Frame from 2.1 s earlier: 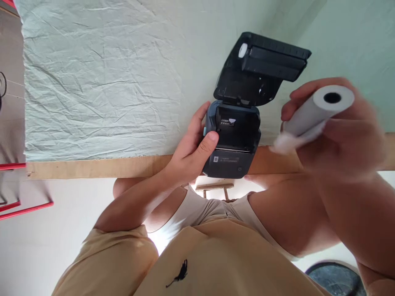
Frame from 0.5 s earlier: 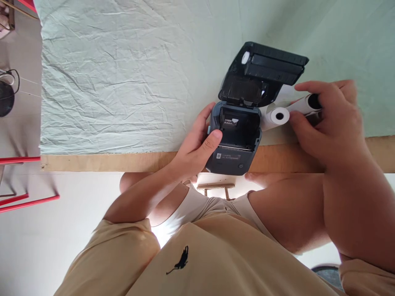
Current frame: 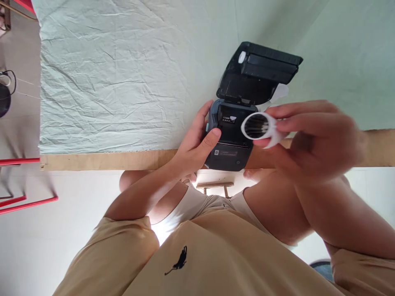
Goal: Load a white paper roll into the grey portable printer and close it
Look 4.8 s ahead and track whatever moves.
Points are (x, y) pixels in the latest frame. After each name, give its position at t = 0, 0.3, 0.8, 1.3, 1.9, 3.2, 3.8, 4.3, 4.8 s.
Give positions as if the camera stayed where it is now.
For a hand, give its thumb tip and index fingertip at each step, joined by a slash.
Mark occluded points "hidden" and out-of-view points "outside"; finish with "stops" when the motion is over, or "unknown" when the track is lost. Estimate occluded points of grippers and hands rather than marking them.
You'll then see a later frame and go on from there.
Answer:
grey portable printer: (233, 124) (233, 125) (231, 126) (233, 132) (231, 135) (232, 130) stops
thin white paper roll with wide black core: (262, 127) (232, 126) (233, 133) (232, 151) (228, 157) (226, 151) (233, 137) (237, 140) hidden
left hand: (207, 136)/(218, 101) (210, 137)/(214, 102) (218, 165)/(215, 102) (219, 169)/(210, 101) (215, 142)/(223, 116) (216, 118)/(220, 122) (216, 141)/(227, 124) (217, 148)/(228, 126) (215, 135)/(227, 119)
right hand: (254, 131)/(263, 131) (241, 123)/(234, 132) (241, 153)/(239, 149) unknown

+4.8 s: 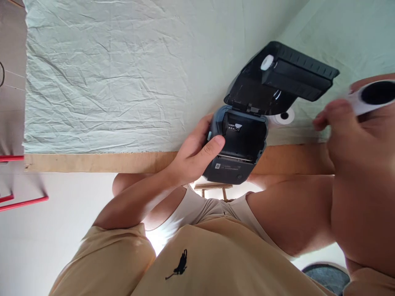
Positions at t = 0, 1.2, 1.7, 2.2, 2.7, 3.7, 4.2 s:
thick white paper roll with narrow core: (281, 118) (275, 124) (278, 123) (274, 125) (293, 141) (232, 141) (236, 142)
left hand: (221, 139)/(231, 120) (217, 137)/(229, 118) (213, 139)/(227, 118) (216, 138)/(228, 119) (215, 138)/(225, 117) (223, 175)/(226, 119) (221, 182)/(217, 102)

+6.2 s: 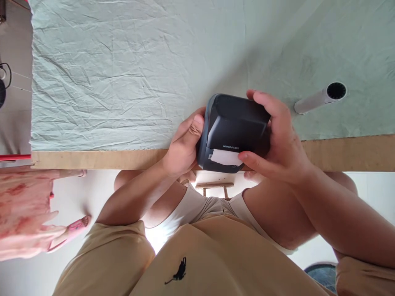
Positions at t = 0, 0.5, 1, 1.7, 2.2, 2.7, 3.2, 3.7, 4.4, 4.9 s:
grey portable printer: (233, 132) (237, 131) (238, 128) (239, 128) (233, 123) (233, 123) (233, 122) (233, 124) (235, 125) (237, 127)
thick white paper roll with narrow core: (225, 157) (234, 151) (242, 136) (264, 140) (290, 113) (273, 109) stops
thin white paper roll with wide black core: (320, 99) (320, 99) (320, 99) (320, 99) (320, 99) (320, 99) (309, 101) (280, 126) (237, 120) (240, 125)
left hand: (217, 103)/(219, 129) (218, 116)/(227, 121) (227, 128)/(230, 126) (224, 133)/(228, 109) (218, 113)/(223, 101) (215, 120)/(222, 101) (210, 123)/(221, 102) (210, 129)/(218, 100) (214, 134)/(221, 102) (219, 138)/(226, 102)
right hand: (234, 154)/(245, 92) (247, 142)/(249, 117) (261, 126)/(251, 133) (257, 146)/(255, 132) (257, 120)/(269, 110) (293, 112)/(327, 71) (285, 121)/(297, 83) (255, 133)/(248, 122) (245, 119)/(238, 122) (239, 124)/(231, 130)

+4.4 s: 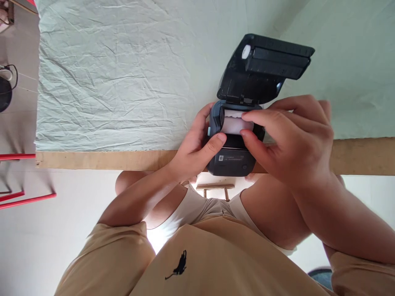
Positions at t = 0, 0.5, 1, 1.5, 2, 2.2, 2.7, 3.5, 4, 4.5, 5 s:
thin white paper roll with wide black core: (238, 124) (241, 128) (238, 129) (241, 127) (239, 129) (239, 128) (246, 130) hidden hidden (254, 123) (248, 124)
left hand: (215, 136)/(222, 103) (220, 140)/(227, 104) (218, 146)/(224, 108) (221, 147)/(227, 110) (218, 147)/(224, 108) (218, 144)/(226, 108) (218, 141)/(225, 105) (217, 135)/(221, 104) (217, 137)/(221, 104) stops
right hand: (246, 121)/(239, 124) (240, 126)/(232, 132) (235, 131)/(223, 128) (243, 129)/(245, 137) (240, 130)/(238, 139) (241, 129)/(239, 137) (246, 129)/(240, 130) (325, 115)/(298, 105) (279, 133)/(282, 109) (238, 125)/(239, 127) (241, 123)/(240, 130)

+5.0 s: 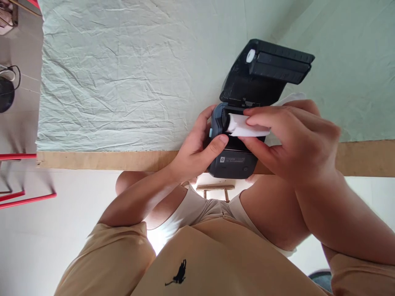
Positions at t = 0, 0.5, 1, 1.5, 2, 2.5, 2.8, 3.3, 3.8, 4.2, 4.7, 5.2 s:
grey portable printer: (237, 128) (237, 128) (238, 129) (237, 139) (236, 138) (234, 136) (233, 134) (233, 133) (239, 133) (238, 130) (238, 130) (239, 126)
thin white paper roll with wide black core: (248, 126) (238, 137) (239, 140) (237, 164) (234, 163) (230, 161) (230, 157) (229, 157) (237, 145) (239, 140) (247, 144) (275, 129)
left hand: (219, 140)/(223, 106) (221, 148)/(223, 106) (224, 176)/(217, 100) (222, 168)/(220, 104) (222, 149)/(229, 112) (206, 107)/(224, 112) (212, 105)/(221, 132) (210, 112)/(211, 135) (220, 127)/(225, 130) (225, 141)/(231, 137) (226, 140)/(234, 134) (219, 128)/(229, 130)
right hand: (242, 124)/(240, 131) (233, 156)/(237, 155) (266, 137)/(289, 75) (253, 140)/(252, 117) (233, 146)/(247, 107) (246, 148)/(249, 106) (242, 148)/(251, 103) (239, 146)/(252, 102) (273, 136)/(269, 119) (258, 127)/(250, 135) (250, 137)/(243, 132) unknown

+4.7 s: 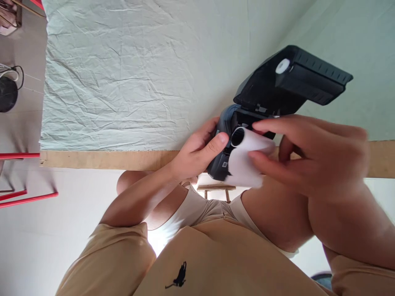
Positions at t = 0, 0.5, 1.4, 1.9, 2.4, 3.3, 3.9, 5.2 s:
thick white paper roll with narrow core: (281, 121) (281, 121) (283, 111) (284, 115) (268, 137) (234, 138) (241, 140) (231, 161)
thin white paper roll with wide black core: (252, 144) (281, 128) (351, 89) stops
left hand: (231, 139)/(237, 134) (223, 127)/(232, 130) (225, 130)/(231, 131) (225, 129)/(230, 131) (227, 139)/(232, 126) (228, 141)/(228, 110) (232, 168)/(221, 99) (213, 107)/(224, 133)

